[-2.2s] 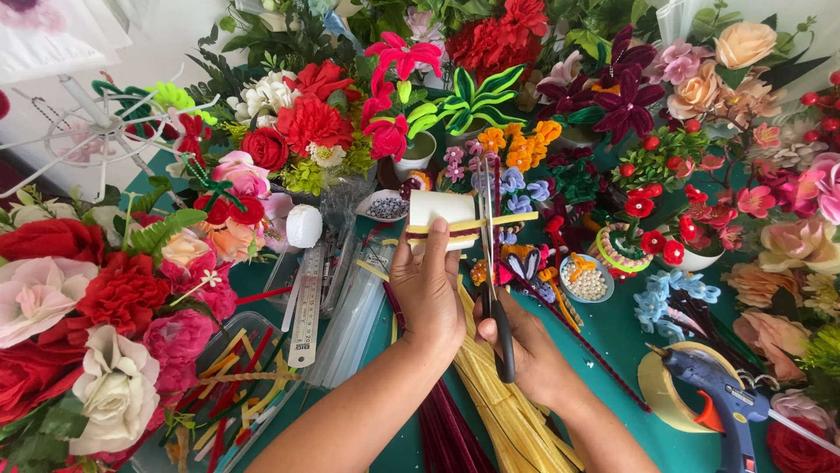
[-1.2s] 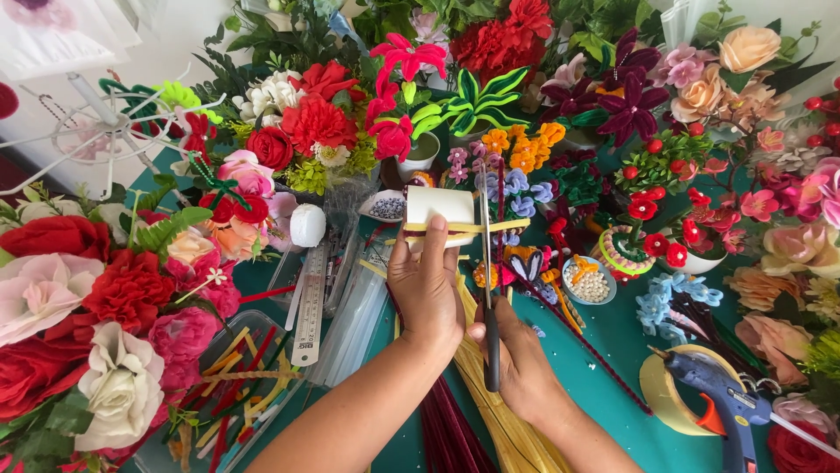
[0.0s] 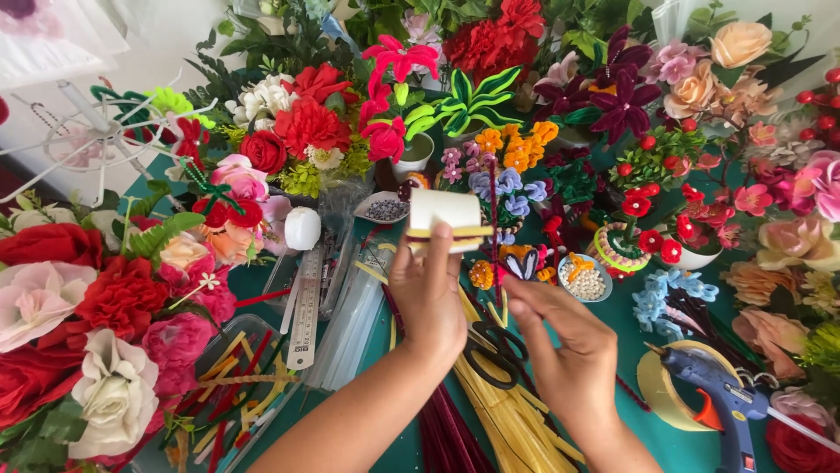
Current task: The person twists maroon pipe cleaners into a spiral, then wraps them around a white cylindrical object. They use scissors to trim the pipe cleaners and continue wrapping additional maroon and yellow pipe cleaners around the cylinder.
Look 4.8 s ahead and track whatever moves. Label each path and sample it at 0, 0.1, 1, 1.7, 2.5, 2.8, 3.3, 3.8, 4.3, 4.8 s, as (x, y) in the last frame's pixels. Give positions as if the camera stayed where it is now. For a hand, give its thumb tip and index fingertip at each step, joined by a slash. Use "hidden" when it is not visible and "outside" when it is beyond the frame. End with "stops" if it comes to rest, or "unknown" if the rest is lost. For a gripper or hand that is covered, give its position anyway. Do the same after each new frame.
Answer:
white cylindrical cup: (445, 217) (462, 226) (500, 246) (512, 252) (489, 246) (492, 251) (505, 257) (516, 249) (461, 207) (464, 214)
twisted maroon pipe cleaner: (493, 217) (493, 217) (493, 217) (493, 217) (493, 217) (493, 217) (493, 217) (493, 217) (503, 240) (528, 217)
short yellow pipe cleaner: (453, 233) (473, 244) (500, 272) (511, 269) (488, 266) (489, 277) (500, 288) (504, 276) (454, 218) (459, 224)
left hand: (442, 232)/(428, 207) (458, 245)/(441, 220) (503, 273)/(484, 239) (481, 256)/(488, 229) (496, 266)/(471, 233) (506, 278)/(482, 246) (520, 290)/(499, 265) (521, 283)/(507, 250) (470, 221)/(451, 190) (482, 226)/(462, 192)
right hand: (514, 307)/(506, 283) (525, 309)/(521, 277) (543, 290)/(548, 276) (548, 284)/(543, 282) (531, 296)/(537, 273) (539, 295)/(542, 269) (546, 295)/(538, 283) (549, 289)/(536, 273) (512, 293)/(501, 278) (515, 275)/(516, 259)

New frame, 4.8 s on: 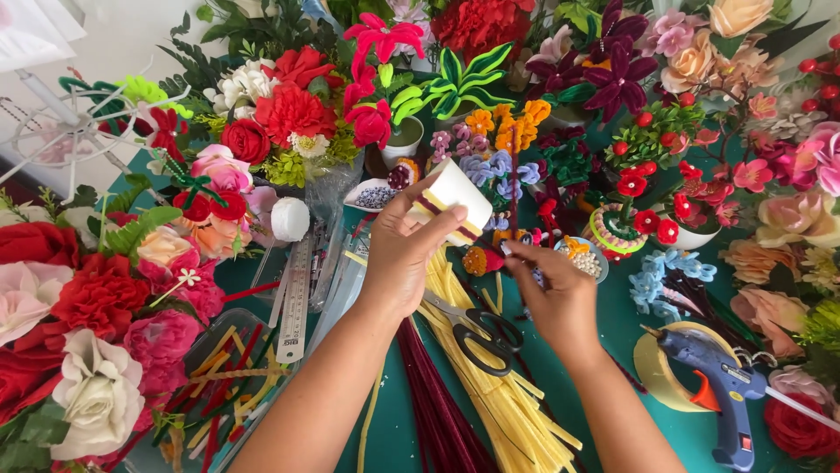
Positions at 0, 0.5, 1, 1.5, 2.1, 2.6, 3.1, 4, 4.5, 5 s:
white cylindrical cup: (451, 202) (446, 205) (463, 217) (498, 243) (496, 234) (500, 238) (498, 239) (519, 280) (518, 290) (519, 290)
twisted maroon pipe cleaner: (513, 204) (464, 220) (483, 236) (508, 239) (511, 242) (526, 234) (506, 240) (531, 326) (529, 341) (527, 350)
short yellow pipe cleaner: (446, 213) (442, 207) (465, 225) (501, 244) (496, 237) (503, 244) (495, 235) (520, 277) (522, 293) (531, 301)
left hand: (469, 214)/(449, 179) (461, 219)/(446, 188) (479, 230)/(470, 207) (497, 234)/(507, 223) (489, 228)/(494, 212) (497, 235)/(502, 216) (509, 247)/(508, 218) (531, 293)/(536, 274) (541, 315)/(545, 286) (541, 322)/(544, 296)
right hand: (507, 263)/(508, 246) (524, 272)/(507, 249) (513, 276)/(517, 245) (529, 276)/(526, 243) (532, 273)/(528, 255) (540, 268)/(541, 245) (530, 274)/(525, 250) (559, 292)/(556, 275) (547, 301)/(546, 276) (547, 305)/(544, 280)

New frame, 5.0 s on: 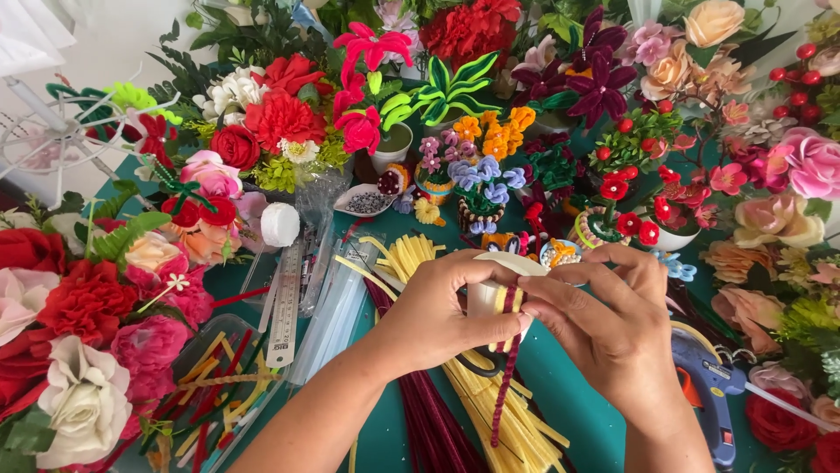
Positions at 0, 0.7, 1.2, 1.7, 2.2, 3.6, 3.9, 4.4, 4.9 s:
white cylindrical cup: (505, 292) (510, 283) (483, 236) (482, 238) (480, 241) (338, 189) (400, 215) (414, 222) (412, 222)
black-handled scissors: (476, 360) (476, 360) (476, 360) (476, 360) (476, 360) (457, 300) (451, 286) (457, 282) (459, 282)
twisted maroon pipe cleaner: (512, 348) (499, 357) (500, 262) (503, 260) (495, 252) (401, 176) (452, 215) (449, 222) (443, 222)
short yellow pipe cleaner: (517, 302) (492, 269) (476, 248) (479, 246) (470, 242) (333, 201) (396, 229) (408, 236) (408, 236)
left hand: (526, 322)/(529, 297) (524, 328)/(529, 296) (484, 246)/(485, 215) (483, 243)/(482, 218) (491, 247)/(481, 236) (348, 191)/(326, 177) (414, 219)/(388, 208) (427, 226)/(403, 220) (428, 225)/(401, 219)
right hand: (532, 306)/(529, 281) (536, 317)/(528, 306) (520, 297)/(535, 277) (522, 285)/(522, 268) (517, 282)/(516, 266) (488, 360)/(459, 325) (460, 338)/(436, 293) (455, 330)/(441, 313) (455, 330)/(446, 324)

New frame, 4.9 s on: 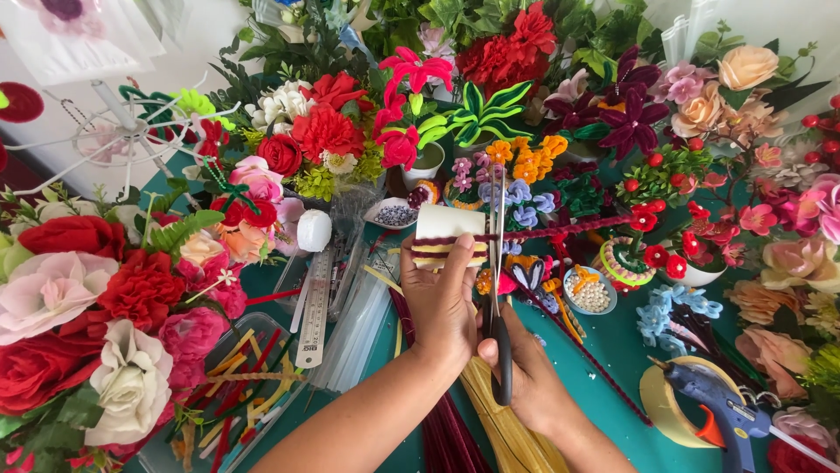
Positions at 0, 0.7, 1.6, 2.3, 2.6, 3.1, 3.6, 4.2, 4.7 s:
white cylindrical cup: (449, 235) (431, 227) (505, 259) (514, 263) (515, 263) (495, 259) (496, 275) (510, 268) (564, 309)
black-handled scissors: (496, 296) (503, 296) (514, 370) stops
twisted maroon pipe cleaner: (479, 238) (430, 232) (502, 268) (512, 272) (513, 272) (491, 274) (500, 306) (514, 299) hidden
short yellow pipe cleaner: (444, 248) (428, 241) (495, 274) (508, 279) (509, 279) (486, 280) hidden hidden hidden
left hand: (465, 240)/(437, 232) (445, 231)/(419, 216) (517, 274)/(489, 249) (480, 257)/(496, 249) (477, 255)/(498, 243) (507, 276)/(475, 253) (524, 307)/(486, 283) (546, 300)/(498, 250) (566, 324)/(553, 275)
right hand: (485, 343)/(471, 338) (483, 330)/(483, 342) (551, 300)/(554, 274) (542, 297)/(543, 276) (541, 298)/(542, 281) (544, 308)/(550, 292) (542, 312)/(541, 289) (555, 302)/(543, 284) (550, 302)/(561, 256)

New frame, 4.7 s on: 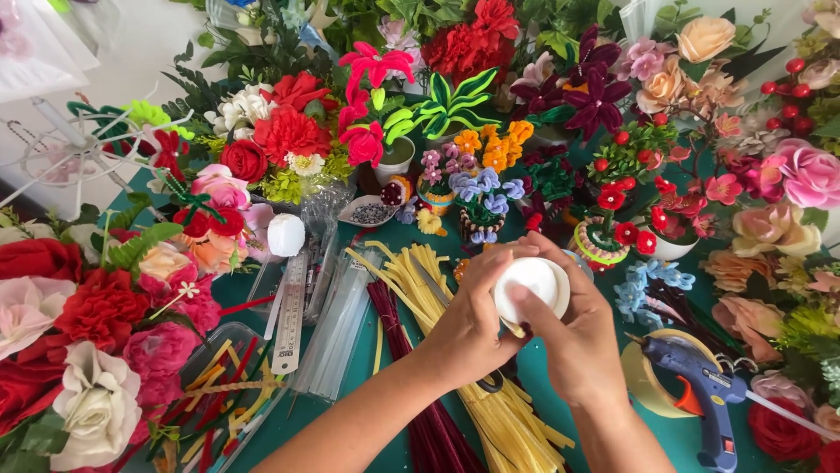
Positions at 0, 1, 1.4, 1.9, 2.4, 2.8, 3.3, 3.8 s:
white cylindrical cup: (532, 293) (537, 288) (530, 276) (412, 198) (368, 192) (343, 190) (320, 190) (320, 199)
black-handled scissors: (459, 322) (459, 322) (459, 322) (459, 322) (459, 322) (478, 325) (485, 335) (485, 335)
twisted maroon pipe cleaner: hidden hidden hidden (405, 212) (363, 202) (332, 195) (306, 189) (308, 194)
short yellow pipe cleaner: hidden hidden hidden (398, 217) (355, 207) (324, 201) (299, 196) (298, 201)
long yellow pipe cleaner: (378, 349) (378, 349) (378, 349) (378, 349) (378, 349) (378, 349) (378, 349) (341, 396)
left hand: (536, 308)/(513, 261) (531, 315)/(522, 279) (527, 317)/(514, 274) (427, 227)/(387, 184) (390, 221)/(338, 180) (358, 211)/(318, 176) (332, 212)/(298, 177) (332, 212)/(295, 171)
right hand: (518, 287)/(529, 241) (519, 286)/(534, 252) (537, 284)/(537, 238) (544, 282)/(539, 276) (460, 369)/(458, 322) (505, 331)/(492, 318) (363, 466)/(346, 455) outside/(354, 457)

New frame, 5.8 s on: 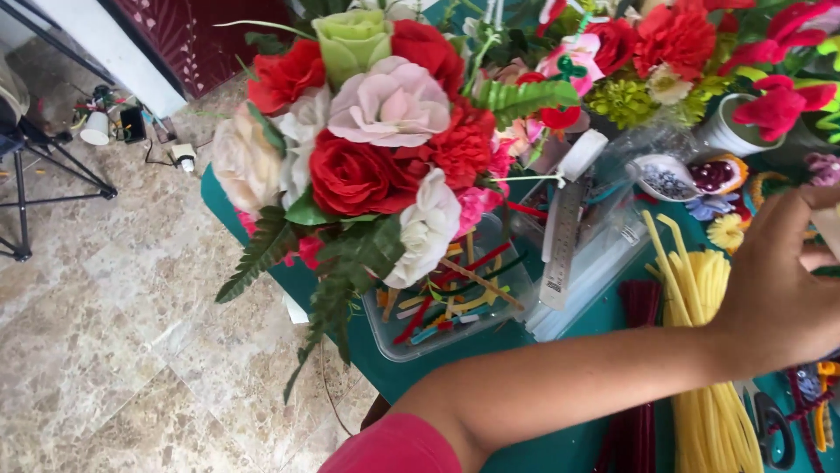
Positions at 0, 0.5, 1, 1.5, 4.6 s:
white cylindrical cup: (828, 230) hidden hidden hidden outside
bent yellow pipe cleaner: hidden hidden hidden (464, 311) (740, 270)
left hand: outside (766, 273)/(731, 279) (825, 349)/(820, 269) (827, 352)/(822, 272) outside/(831, 254)

